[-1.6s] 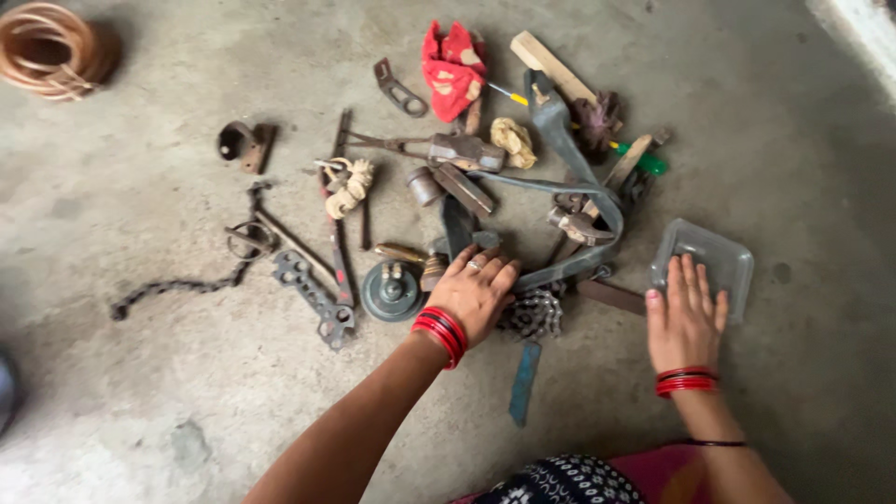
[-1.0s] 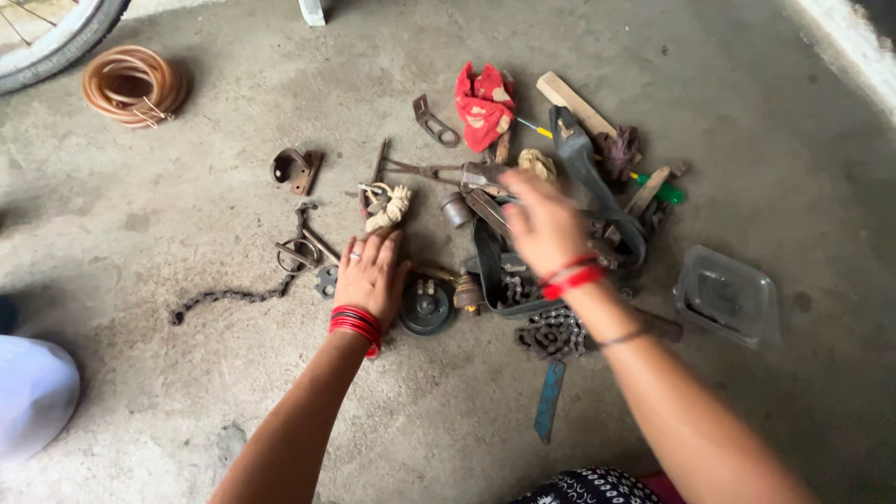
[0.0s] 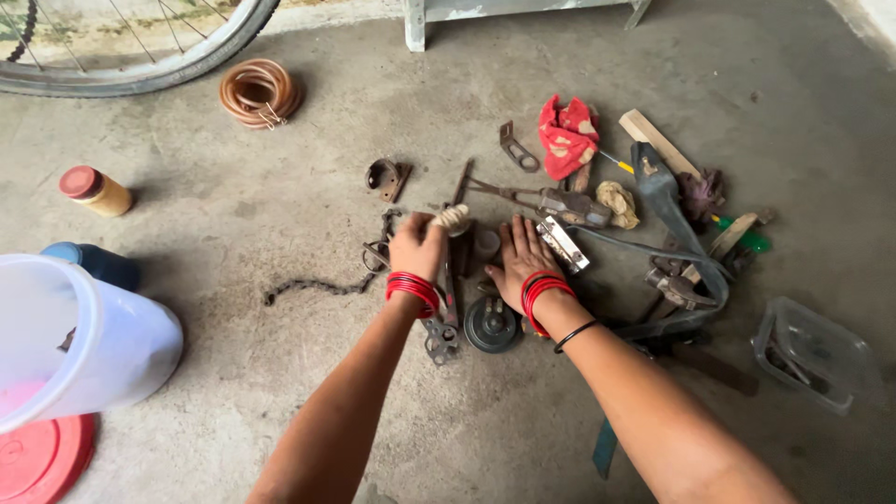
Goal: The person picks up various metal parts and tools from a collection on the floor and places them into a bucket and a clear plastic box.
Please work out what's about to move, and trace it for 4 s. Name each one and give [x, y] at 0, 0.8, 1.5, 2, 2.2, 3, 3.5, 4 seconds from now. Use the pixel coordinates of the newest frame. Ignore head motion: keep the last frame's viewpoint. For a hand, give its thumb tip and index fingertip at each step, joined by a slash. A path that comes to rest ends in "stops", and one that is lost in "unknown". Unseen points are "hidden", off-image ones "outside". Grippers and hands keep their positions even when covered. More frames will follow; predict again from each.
translucent plastic bucket: [73, 340] [73, 340] [73, 340] [73, 340] [73, 340] [73, 340] outside [112, 260]
cream rope bundle: [449, 220] [377, 220] stops
round metal clamp: [382, 175] [382, 175] [344, 152] [316, 135] [150, 92] hidden hidden hidden
left hand: [439, 225]/[432, 218] [372, 219]/[376, 194] [398, 170]/[403, 155] [323, 117]/[321, 114] [178, 92]/[167, 72] [56, 310]/[79, 285] outside [72, 201]/[92, 213]

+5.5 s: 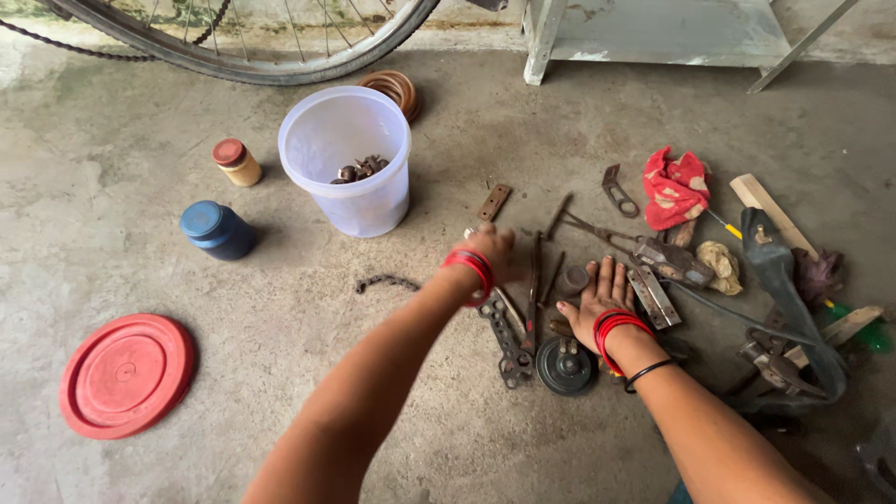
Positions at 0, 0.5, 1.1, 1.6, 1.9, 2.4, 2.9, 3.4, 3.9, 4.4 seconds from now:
cream rope bundle: [476, 234] [480, 151] [392, 158] [335, 163] stops
rusty plate with holes: [494, 202] [494, 202] [494, 202] [475, 176] [460, 156] [425, 109] hidden hidden hidden hidden
metal wire ring: [466, 272] [466, 272] [466, 272] [466, 272] [466, 272] [466, 272] [466, 272] [474, 271] [449, 226] hidden
left hand: [512, 270]/[508, 237] [487, 157]/[484, 144] [370, 163]/[346, 134] [510, 189]/[510, 165] [509, 212]/[513, 203] [428, 109]/[432, 89] [372, 130]/[388, 113] [476, 289]/[485, 261] [446, 171]/[459, 195] [396, 134]/[376, 143]

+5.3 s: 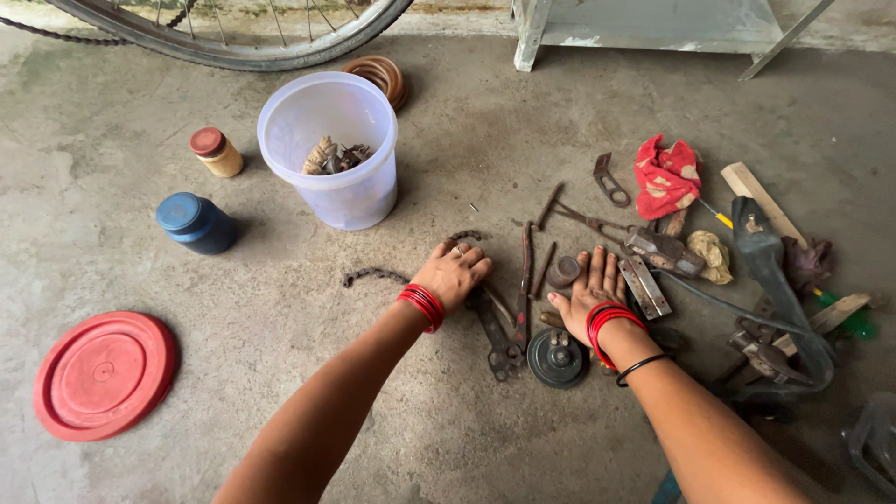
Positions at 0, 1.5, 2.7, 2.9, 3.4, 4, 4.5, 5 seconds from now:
long metal bolt: [497, 302] [356, 148] stops
short dark metal rod: [543, 270] [543, 270] [479, 213] [375, 126] hidden hidden hidden hidden
left hand: [467, 277]/[486, 260] [327, 135]/[329, 111] [493, 207]/[498, 201] [377, 131]/[380, 112] [384, 170]/[381, 136] [603, 384]/[571, 294] [663, 486]/[714, 336] [613, 373]/[643, 303]

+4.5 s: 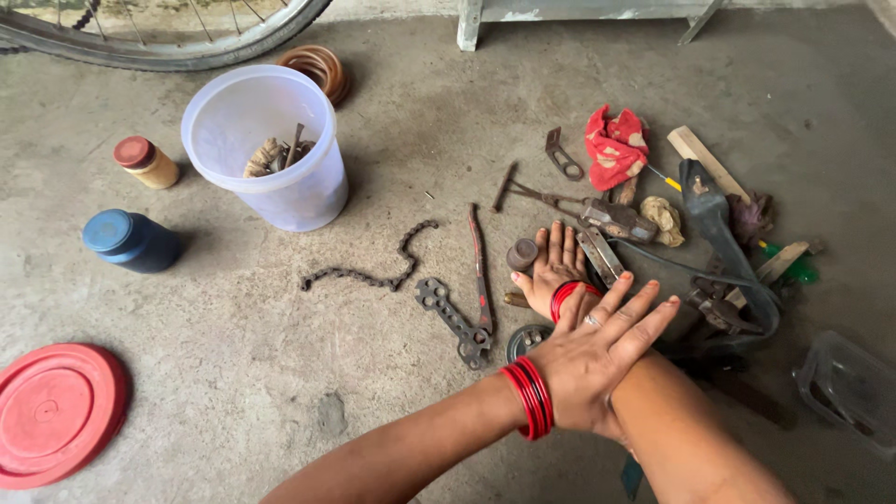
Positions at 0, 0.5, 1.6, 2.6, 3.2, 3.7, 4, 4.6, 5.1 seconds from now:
short rusty metal bar: [505, 186] [505, 186] [505, 186] [296, 115] hidden hidden hidden hidden hidden
left hand: [636, 458]/[670, 304] [581, 351]/[603, 278] [504, 217]/[493, 187] [310, 128]/[292, 100] [463, 202]/[462, 182] [614, 303]/[609, 296] [603, 279]/[609, 276] [515, 216]/[484, 194] [473, 232]/[445, 200]
right hand: [517, 273]/[546, 228] [528, 278]/[541, 236] [525, 278]/[553, 231] [518, 277]/[546, 230] [520, 277]/[549, 231] [520, 284]/[548, 231] [533, 271]/[547, 231] [524, 288]/[550, 215] [480, 257]/[498, 194]

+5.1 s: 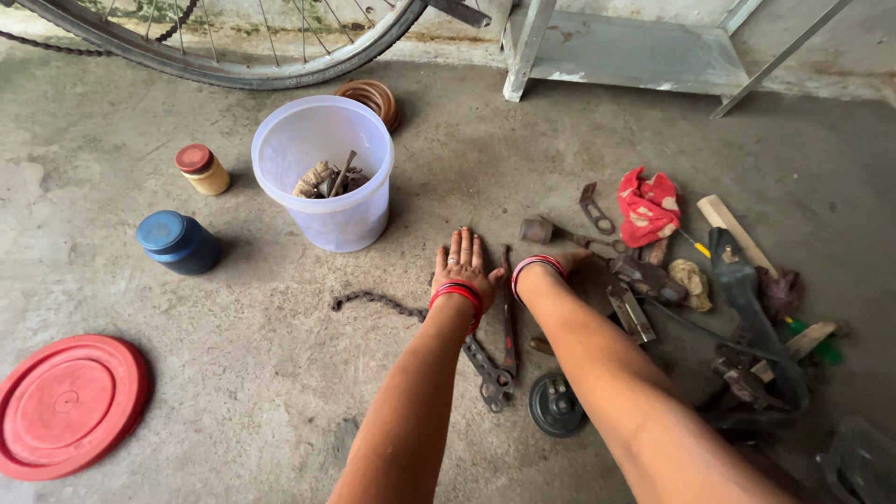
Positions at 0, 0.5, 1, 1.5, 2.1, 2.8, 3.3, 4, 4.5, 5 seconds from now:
right hand: [501, 292]/[524, 233] [508, 287]/[526, 240] [543, 298]/[558, 259] [589, 309]/[598, 295] [629, 364]/[612, 342] [556, 325]/[567, 272] [656, 413]/[669, 355] [513, 302]/[529, 250] [524, 303]/[550, 259] [538, 237]/[557, 200]

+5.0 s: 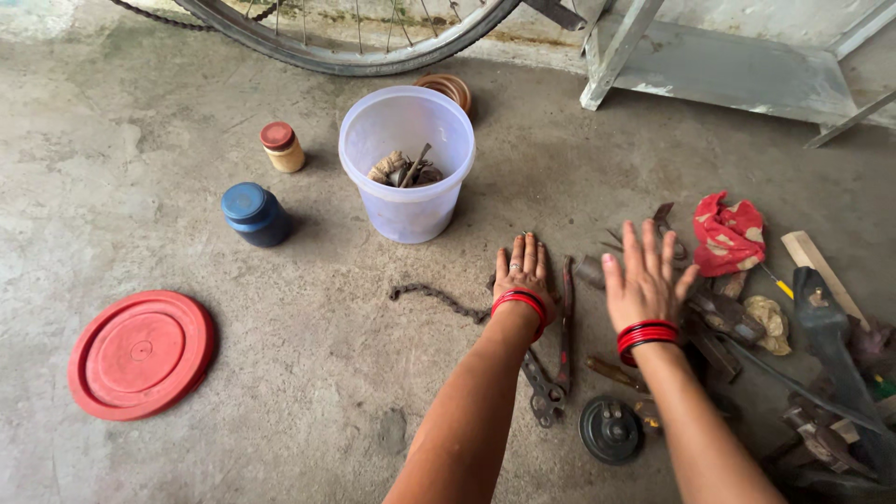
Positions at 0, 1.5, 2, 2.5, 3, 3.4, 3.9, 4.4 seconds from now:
cylindrical metal cap: [592, 269] [584, 277] [474, 99] [405, 156] stops
left hand: [556, 292]/[538, 242] [576, 289]/[592, 270] [482, 105]/[481, 80] [490, 147]/[520, 117] [538, 247]/[538, 241] [545, 240]/[555, 225] [425, 125]/[435, 110] [541, 325]/[575, 316]
right hand: [607, 260]/[632, 225] [600, 300]/[634, 273] stops

